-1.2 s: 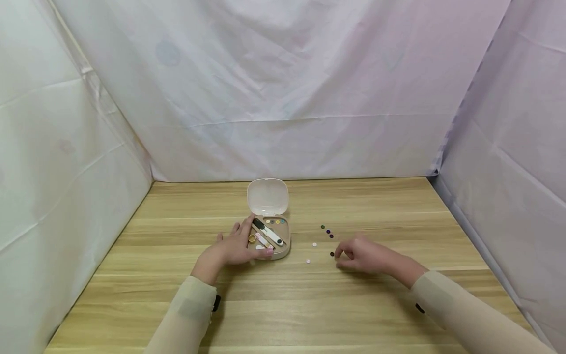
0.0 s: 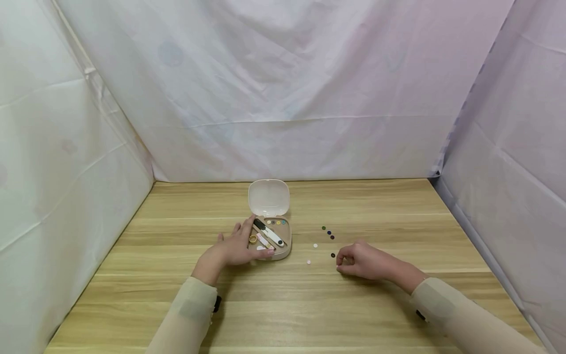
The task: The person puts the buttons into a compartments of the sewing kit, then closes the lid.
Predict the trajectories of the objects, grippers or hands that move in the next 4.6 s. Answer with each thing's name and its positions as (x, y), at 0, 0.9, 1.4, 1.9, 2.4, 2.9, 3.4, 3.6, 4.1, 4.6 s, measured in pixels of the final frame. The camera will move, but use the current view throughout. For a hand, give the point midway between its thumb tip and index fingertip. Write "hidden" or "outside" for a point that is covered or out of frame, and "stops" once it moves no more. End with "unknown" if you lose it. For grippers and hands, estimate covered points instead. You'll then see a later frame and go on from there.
pale pink button: (339, 265) (334, 250) (323, 241) (306, 229) (281, 222) (273, 221) (270, 224) stops
right hand: (339, 272) (335, 255) (325, 246) (308, 234) (282, 225) (274, 226) (271, 228) (273, 227) (283, 219) (302, 216)

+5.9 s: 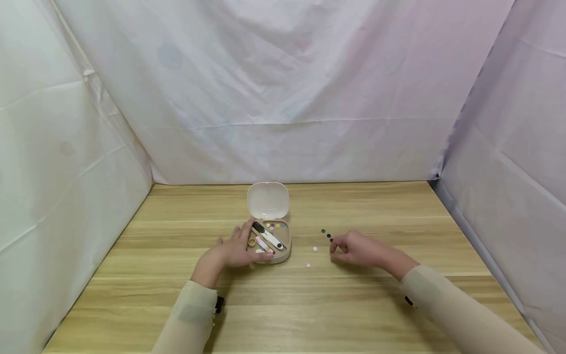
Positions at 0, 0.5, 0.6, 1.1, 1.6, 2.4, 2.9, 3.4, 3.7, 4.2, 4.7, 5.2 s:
black button: (333, 259) (333, 258) (332, 259) (332, 258) (331, 256) (323, 236) (308, 224) (292, 219) (284, 224) (278, 226) (275, 228) (274, 229)
right hand: (334, 260) (335, 264) (335, 264) (335, 265) (334, 262) (325, 240) (310, 227) (294, 223) (286, 228) (280, 231) (277, 233) (275, 232)

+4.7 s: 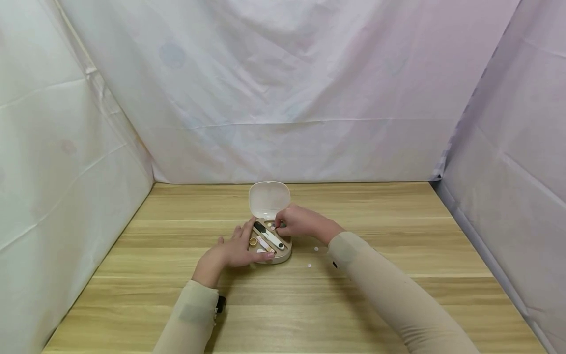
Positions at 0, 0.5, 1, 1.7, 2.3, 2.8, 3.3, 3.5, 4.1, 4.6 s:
white button: (317, 249) (317, 249) (317, 249) (317, 249) (317, 249) (317, 249) (316, 249) (315, 249) (315, 249) (304, 235)
right hand: (278, 232) (276, 232) (283, 223) (304, 217) (314, 229) (319, 249) (318, 252) (318, 253) (318, 253) (306, 238)

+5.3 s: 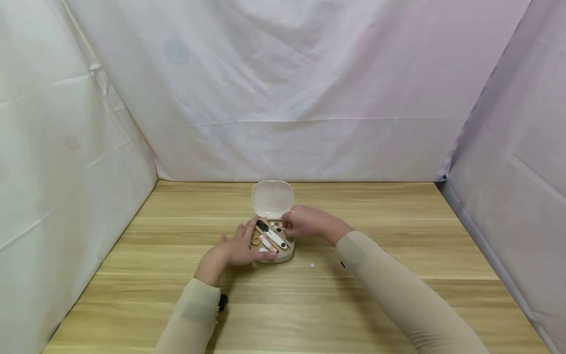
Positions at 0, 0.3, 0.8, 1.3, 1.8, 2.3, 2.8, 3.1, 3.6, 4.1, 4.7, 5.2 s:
dark purple button: hidden hidden hidden (336, 240) (336, 240) (336, 240) (336, 240) (336, 240) (335, 240) (334, 241) (328, 234) (316, 230)
right hand: (287, 234) (286, 232) (282, 230) (293, 221) (323, 228) (334, 242) (336, 244) (337, 244) (337, 246) (337, 245) (330, 239) (319, 232)

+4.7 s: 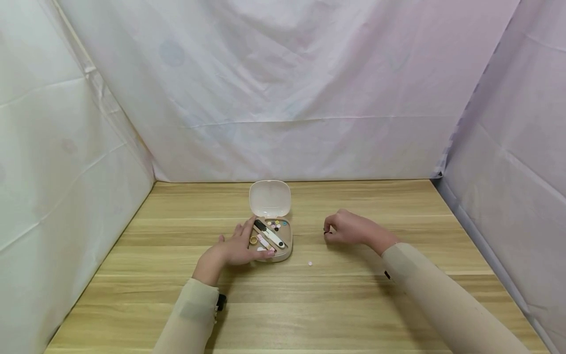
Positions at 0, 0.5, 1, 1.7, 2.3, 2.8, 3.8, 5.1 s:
dark purple button: (325, 233) (314, 228) (297, 223) (284, 226) (281, 221) stops
right hand: (327, 237) (316, 231) (299, 228) (287, 230) (283, 226) (284, 224) (306, 216) (331, 232)

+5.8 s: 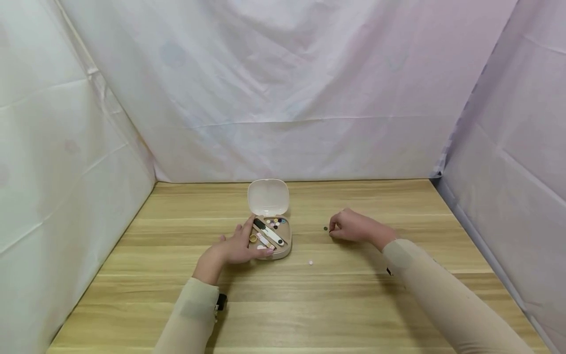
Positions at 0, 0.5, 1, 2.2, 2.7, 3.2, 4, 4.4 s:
navy blue button: (331, 232) (331, 232) (331, 231) (311, 217) (292, 222) (284, 225) (280, 227) (280, 227)
right hand: (332, 236) (333, 237) (333, 237) (312, 221) (293, 224) (286, 230) stops

